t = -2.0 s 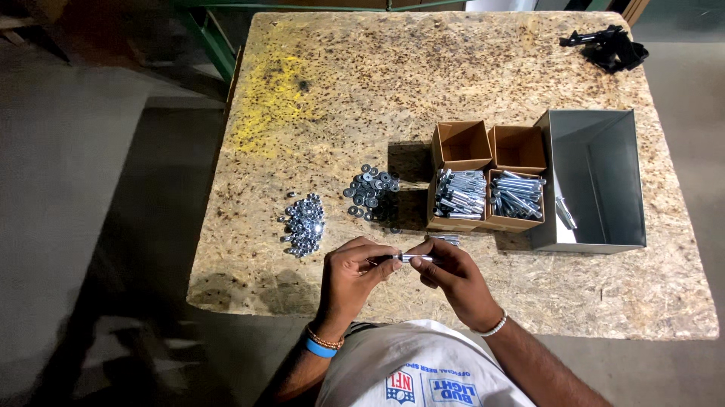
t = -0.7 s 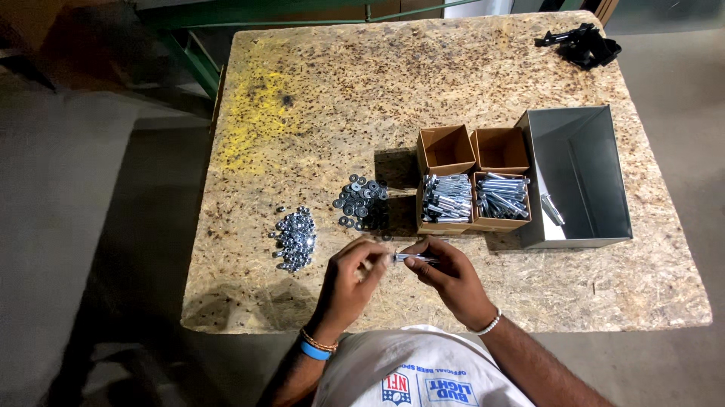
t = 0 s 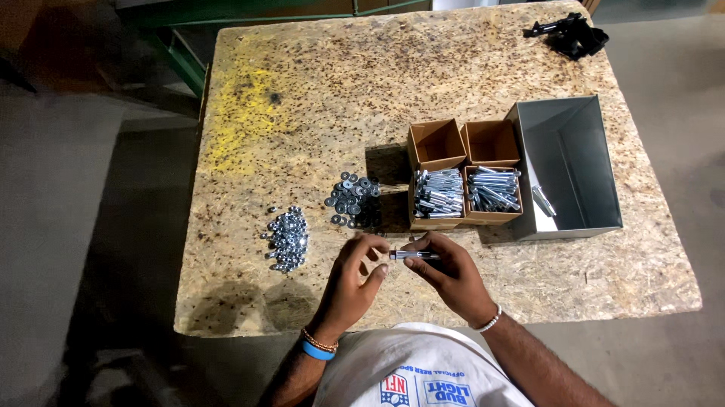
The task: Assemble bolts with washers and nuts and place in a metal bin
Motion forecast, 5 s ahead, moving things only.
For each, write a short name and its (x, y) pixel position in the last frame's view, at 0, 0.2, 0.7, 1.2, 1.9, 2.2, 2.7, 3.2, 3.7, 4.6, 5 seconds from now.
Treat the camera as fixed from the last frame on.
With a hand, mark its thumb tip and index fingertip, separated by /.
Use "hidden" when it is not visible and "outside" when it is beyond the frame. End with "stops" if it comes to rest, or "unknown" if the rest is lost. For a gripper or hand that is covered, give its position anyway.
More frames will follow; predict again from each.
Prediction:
steel anchor bolt with washer and nut: (410, 256) (414, 257) (428, 260) (429, 263) (551, 188) (543, 194) hidden hidden hidden hidden hidden
silver anchor sleeve: hidden hidden hidden hidden hidden hidden hidden hidden (516, 219) (473, 233) (453, 243)
left hand: (391, 262)/(388, 251) (390, 254)/(394, 263) (407, 262)/(405, 263) (419, 266)/(424, 257) (402, 254)/(406, 242) (395, 255)/(399, 246) (389, 256)/(392, 250) (411, 244)/(409, 242) (433, 204)/(433, 189) (422, 207)/(424, 202) (400, 247)/(406, 240)
right hand: (403, 260)/(404, 255) (406, 262)/(407, 258) (419, 266)/(420, 263) (438, 263)/(435, 281) (545, 202)/(555, 198) (540, 211)/(552, 206) (515, 196)/(526, 195) (509, 202)/(512, 193) (541, 224)/(532, 216) (484, 238)/(481, 237) (456, 242)/(457, 242)

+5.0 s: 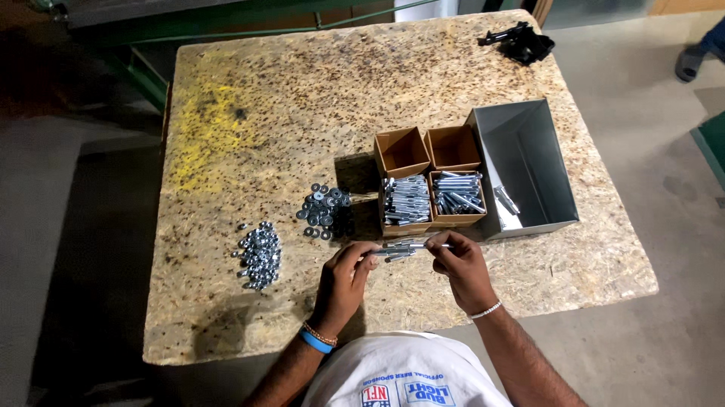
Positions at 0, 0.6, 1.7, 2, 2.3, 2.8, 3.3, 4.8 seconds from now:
silver anchor sleeve: (424, 245) (385, 274) (387, 253) (369, 258) (358, 261) (355, 267) (364, 267) (372, 244)
threaded steel bolt: (386, 251) (369, 279) hidden hidden hidden hidden hidden hidden
flat steel washer: hidden hidden hidden (352, 252) (348, 257) (345, 264) (353, 264) (363, 242)
left hand: (372, 254)/(377, 246) (371, 281)/(371, 272) (355, 244)/(355, 238) (353, 261)/(356, 251) (320, 276)/(314, 265) (273, 287)/(273, 279) (279, 280)/(280, 274) (362, 245)/(360, 233)
right hand: (427, 244)/(428, 245) (389, 266)/(380, 270) (393, 250)/(395, 256) (374, 252)/(376, 259) (363, 254)/(367, 263) (360, 260)/(364, 270) (369, 259)/(371, 268) (382, 236)/(385, 246)

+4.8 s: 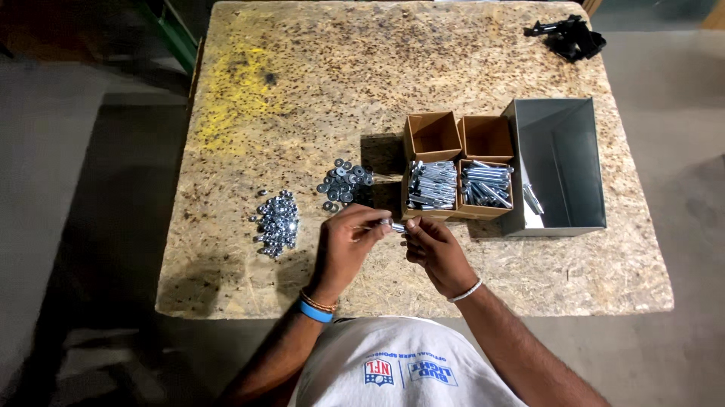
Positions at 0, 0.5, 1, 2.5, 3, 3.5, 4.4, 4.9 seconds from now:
silver anchor sleeve: (398, 227) (418, 223) (426, 223) (415, 238) (545, 178) (536, 193) hidden hidden
flat steel washer: (389, 224) (406, 221) (415, 220) (404, 236) (541, 167) hidden hidden hidden
small hex nut: (384, 223) (403, 221) (414, 219) hidden hidden hidden hidden hidden
silver anchor sleeve: hidden hidden hidden hidden hidden hidden (523, 204) (552, 228)
left hand: (390, 226)/(388, 214) (408, 220)/(408, 215) (417, 222)/(422, 201) (403, 232)/(396, 248) (381, 230)/(378, 225) (355, 228)/(353, 222) (426, 194)/(424, 181) (431, 186)/(432, 181)
right hand: (407, 221)/(409, 231) (427, 217)/(428, 228) (435, 218)/(435, 229) (421, 233)/(427, 248) (536, 189)/(539, 187) (530, 189)/(535, 183) (537, 220)/(540, 209) (559, 241)/(564, 236)

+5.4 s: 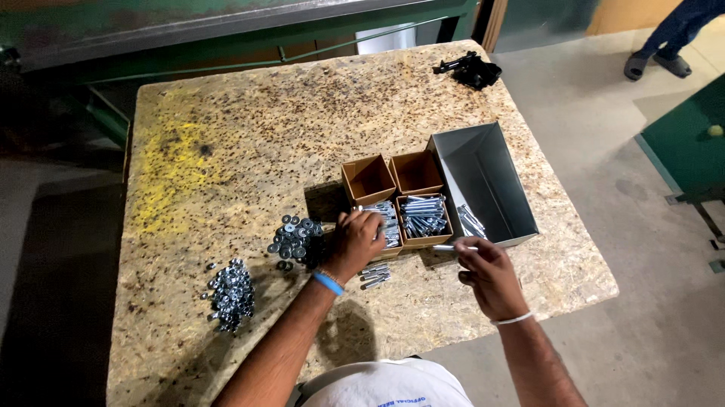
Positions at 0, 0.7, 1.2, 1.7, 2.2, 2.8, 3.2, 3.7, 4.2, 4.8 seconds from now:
silver anchor sleeve: (452, 248) (372, 273) (353, 304) (365, 302) (346, 289) (337, 293) (331, 298) (348, 296) (360, 297) (366, 293)
threaded steel bolt: (365, 210) (334, 293) (344, 304) (356, 303) (339, 287) hidden hidden hidden hidden hidden
flat steel washer: hidden hidden hidden hidden (327, 279) (327, 289) (322, 295) (338, 296) (349, 299) (353, 295)
small hex nut: hidden hidden hidden hidden hidden hidden hidden (329, 302) (343, 302) (347, 299)
left hand: (379, 236)/(379, 230) (336, 297)/(338, 289) (329, 296)/(323, 281) (291, 271)/(284, 272) (327, 288)/(324, 278) (268, 308)/(258, 299) (249, 313)/(247, 305) (329, 306)/(327, 292) (347, 305)/(345, 292) (349, 300)/(350, 290)
right hand: (458, 248)/(453, 240) (376, 272)/(387, 278) (363, 299)/(364, 305) (375, 294)/(371, 299) (353, 287)/(363, 294) (335, 286)/(342, 294) (332, 291)/(342, 298) (355, 290)/(360, 295) (367, 292)/(373, 295) (368, 287)/(372, 290)

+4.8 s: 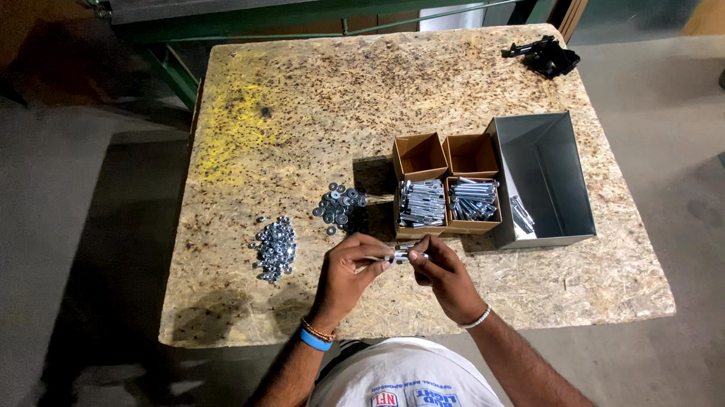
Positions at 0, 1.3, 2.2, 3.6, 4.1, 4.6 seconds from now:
silver anchor sleeve: hidden hidden hidden (526, 246) (460, 265) (404, 271)
threaded steel bolt: hidden hidden hidden hidden (414, 266) (375, 278)
left hand: (392, 260)/(394, 250) (396, 251)/(397, 253) (396, 248)/(400, 246) (408, 267)/(406, 259) (401, 272)/(403, 268) (370, 285)/(368, 278)
right hand: (410, 253)/(413, 257) (416, 253)/(418, 256) (533, 219)/(533, 213) (534, 254)/(526, 244) (463, 266)/(458, 263) (402, 270)/(397, 272)

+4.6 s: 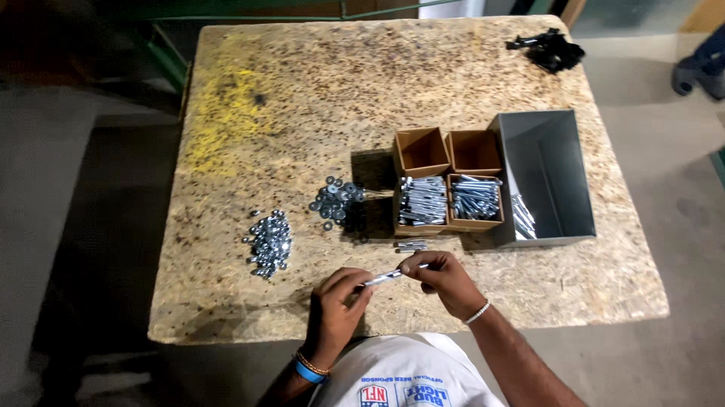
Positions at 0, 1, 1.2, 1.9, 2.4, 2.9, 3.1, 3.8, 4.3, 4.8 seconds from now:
silver anchor sleeve: (408, 270) (415, 276) (408, 276) (376, 267) (377, 270) (376, 271) (376, 270) (376, 272) (376, 268) (375, 266)
threaded steel bolt: (379, 279) (410, 275) (402, 274) hidden hidden hidden hidden hidden hidden hidden
left hand: (374, 287)/(373, 279) (366, 243)/(361, 238) (362, 241)/(362, 229) (364, 280)/(370, 271) (289, 271)/(283, 269) (325, 265)/(325, 260) (357, 276)/(357, 263) (358, 279)/(369, 267) (364, 274)/(366, 262) (359, 270)/(360, 262)
right hand: (405, 269)/(400, 271) (418, 276)/(425, 278) (413, 273)/(405, 268) (375, 264)/(375, 264) (379, 267)/(380, 262) (379, 267)/(379, 263) (377, 267)/(377, 263) (378, 266)/(382, 271) (378, 262)/(383, 266) (377, 261)/(381, 265)

